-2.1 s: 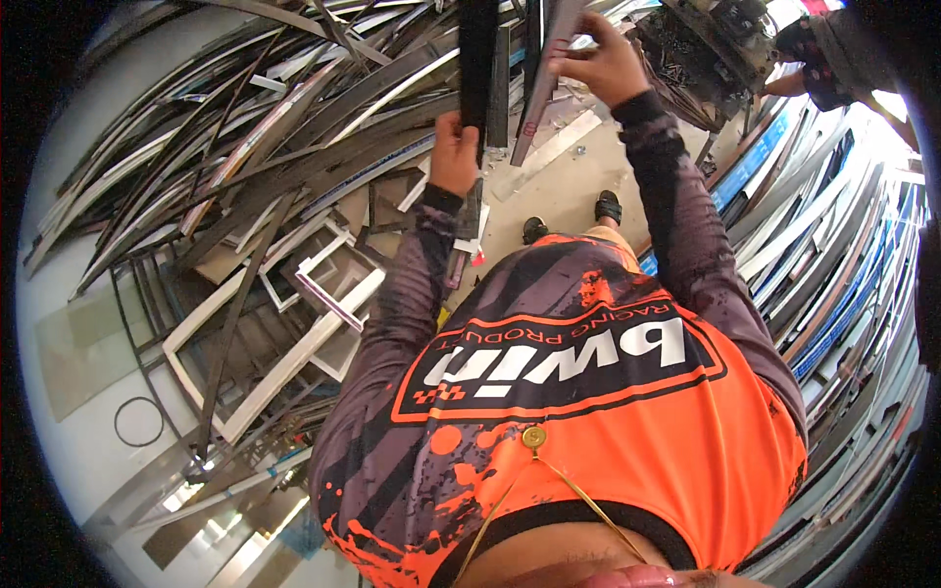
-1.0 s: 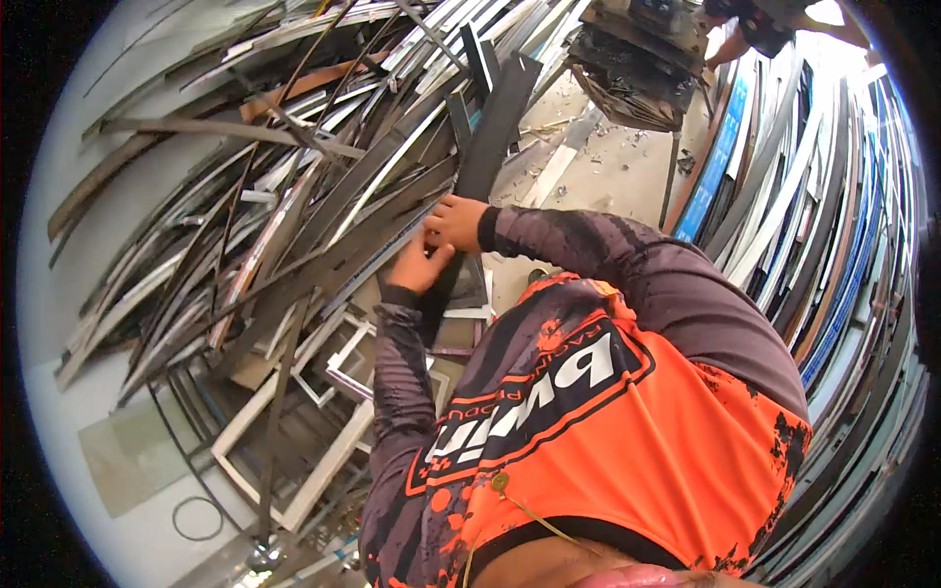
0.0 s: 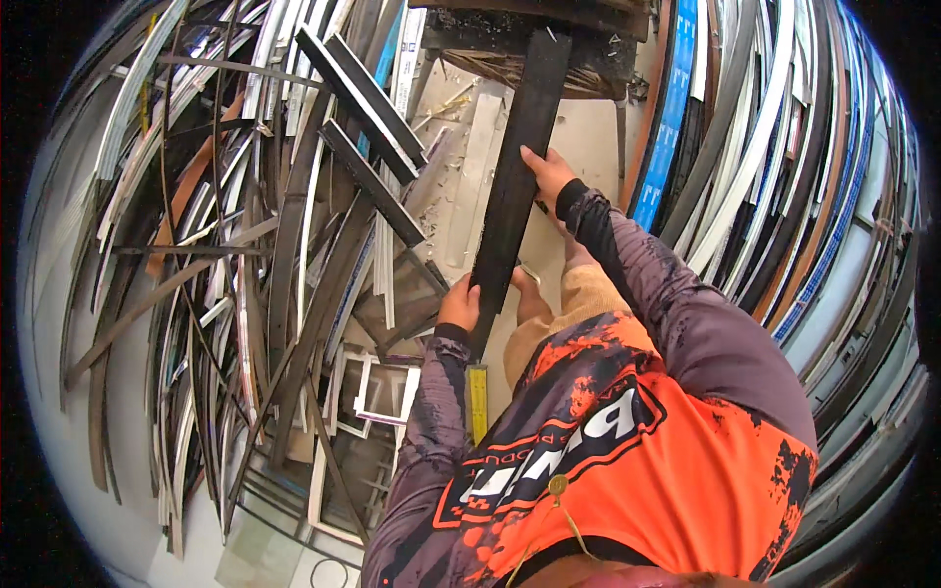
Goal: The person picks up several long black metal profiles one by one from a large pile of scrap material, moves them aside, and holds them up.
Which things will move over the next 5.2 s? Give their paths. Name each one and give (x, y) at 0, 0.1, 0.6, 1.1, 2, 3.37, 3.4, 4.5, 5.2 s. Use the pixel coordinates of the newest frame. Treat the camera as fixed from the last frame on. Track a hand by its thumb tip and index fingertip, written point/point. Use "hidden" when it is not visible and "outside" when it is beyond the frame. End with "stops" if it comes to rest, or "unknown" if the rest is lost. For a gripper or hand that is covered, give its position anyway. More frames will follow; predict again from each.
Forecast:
wide black metal profile: (512, 194) (505, 194) (473, 182) (468, 176) (465, 173) (477, 164) (474, 167) (469, 179) (468, 161)
left hand: (478, 286)/(469, 273) (482, 272)/(472, 264) (460, 236)/(447, 231) (457, 234)/(444, 232) (450, 234)/(439, 230) (464, 205)/(455, 205) (463, 207)/(454, 206) (455, 218)/(447, 220) (449, 168)/(446, 172)
right hand: (518, 151)/(516, 156) (511, 150)/(510, 157) (473, 131)/(476, 136) (470, 132)/(475, 135) (465, 132)/(470, 132) (579, 206)/(579, 215) (575, 206)/(574, 214) (486, 84)/(474, 89) (462, 206)/(475, 206)

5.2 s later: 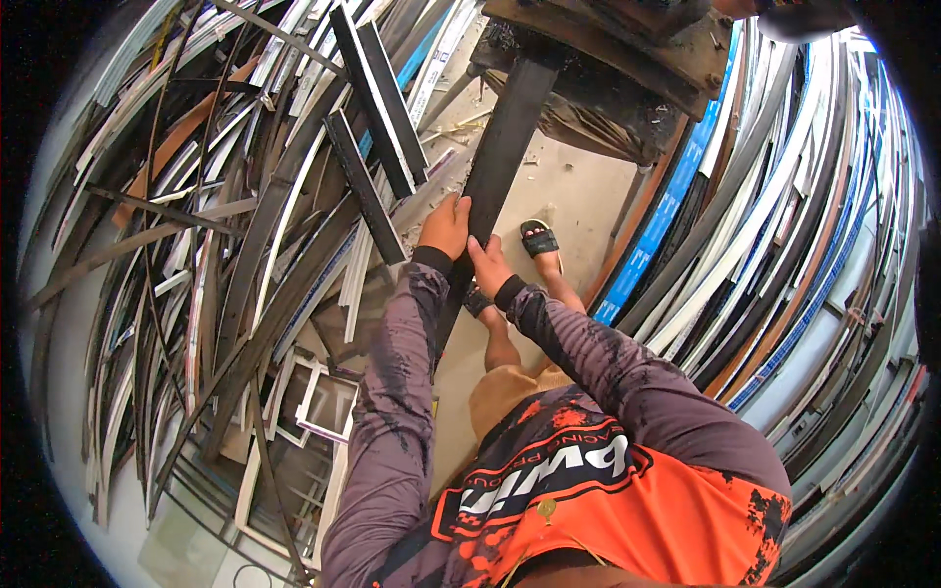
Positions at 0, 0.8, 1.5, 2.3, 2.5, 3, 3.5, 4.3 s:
wide black metal profile: (485, 194) (493, 188) (489, 187) (480, 184) (487, 179) (498, 175) (511, 160) (518, 154)
left hand: (466, 198)/(458, 199) (474, 189)/(465, 189) (470, 188)/(461, 186) (462, 181)/(450, 179) (467, 182)/(457, 182) (487, 163)/(479, 174) (493, 160)/(486, 172) (497, 158)/(491, 169)
right hand: (469, 240)/(478, 242) (477, 232)/(484, 231) (472, 231)/(482, 233) (474, 212)/(474, 217) (492, 178)/(491, 192) (515, 156)/(520, 173) (519, 152)/(510, 164) (532, 148)/(528, 154)

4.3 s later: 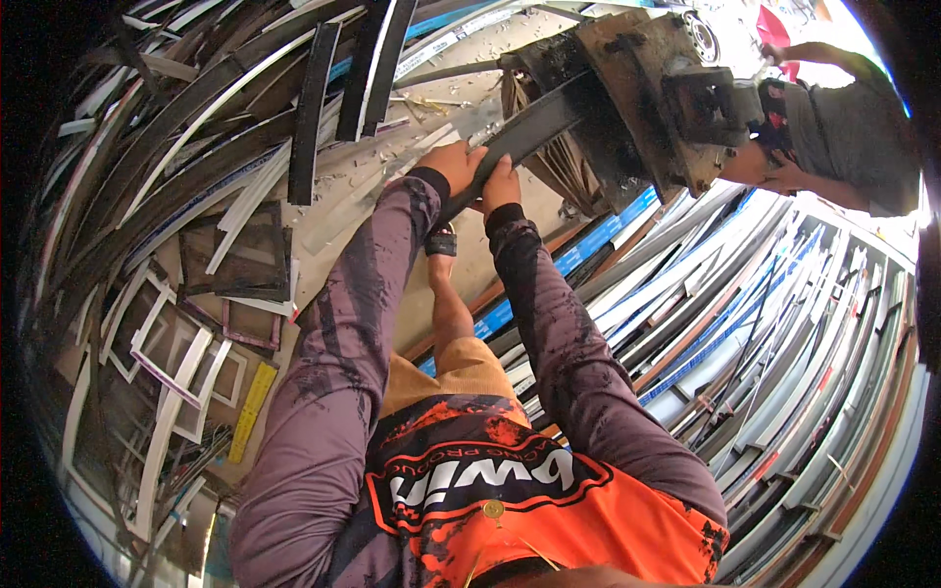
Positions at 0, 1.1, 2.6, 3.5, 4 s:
wide black metal profile: (493, 154) (291, 337) (393, 298) (488, 242) (490, 229)
left hand: (484, 148)/(465, 154) (242, 375)/(236, 350) (328, 406)/(305, 381) (425, 314)/(412, 285) (451, 259)/(442, 244)
right hand: (504, 156)/(491, 158) (315, 340)/(334, 295) (397, 323)/(378, 312) (493, 245)/(481, 242) (518, 211)/(514, 219)

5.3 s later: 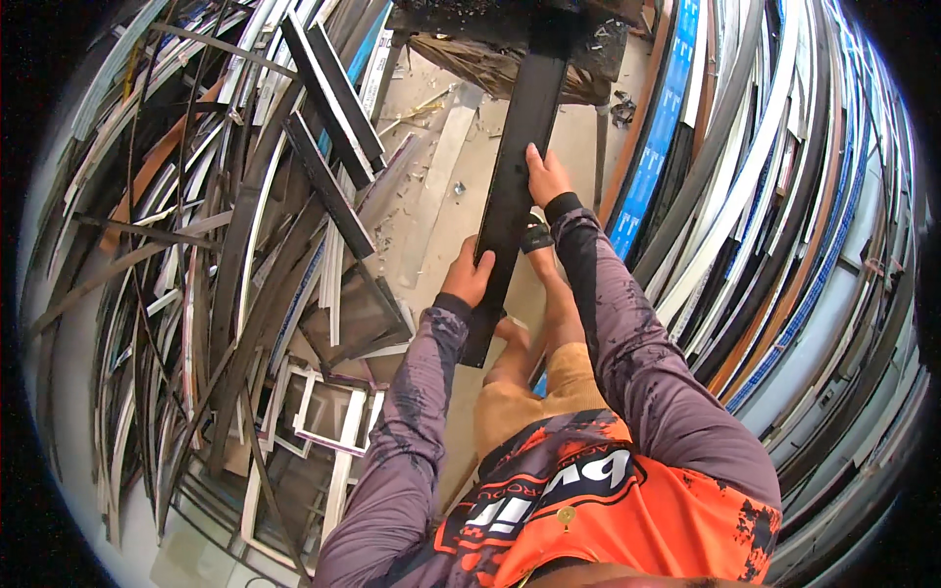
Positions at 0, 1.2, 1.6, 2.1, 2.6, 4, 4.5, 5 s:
wide black metal profile: (513, 184) (511, 193) (464, 194) (511, 195) (506, 196) (495, 205) (418, 308) (267, 391)
left hand: (493, 249)/(482, 233) (476, 252)/(463, 251) (433, 236)/(424, 239) (483, 241)/(470, 253) (479, 229)/(469, 243) (473, 248)/(464, 262) (401, 413)/(388, 377) (327, 468)/(310, 457)
right hand: (530, 144)/(534, 153) (522, 144)/(532, 152) (497, 135)/(505, 150) (531, 134)/(536, 144) (540, 116)/(534, 129) (532, 141)/(531, 153) (425, 295)/(433, 275) (287, 480)/(263, 425)

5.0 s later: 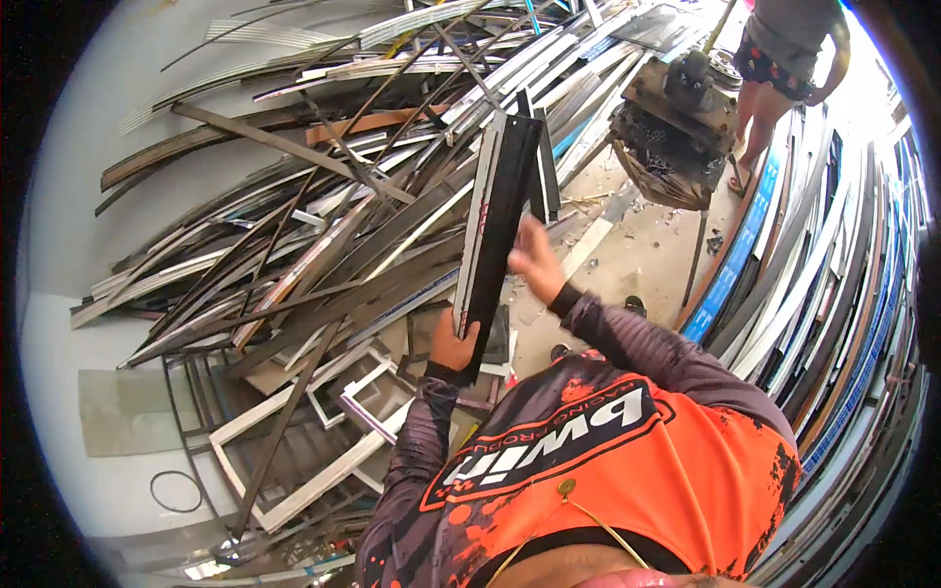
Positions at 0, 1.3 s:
wide black metal profile: (493, 235) (379, 268)
left hand: (474, 326)/(462, 315) (413, 346)/(408, 337)
right hand: (504, 257)/(515, 221) (503, 328)/(506, 254)

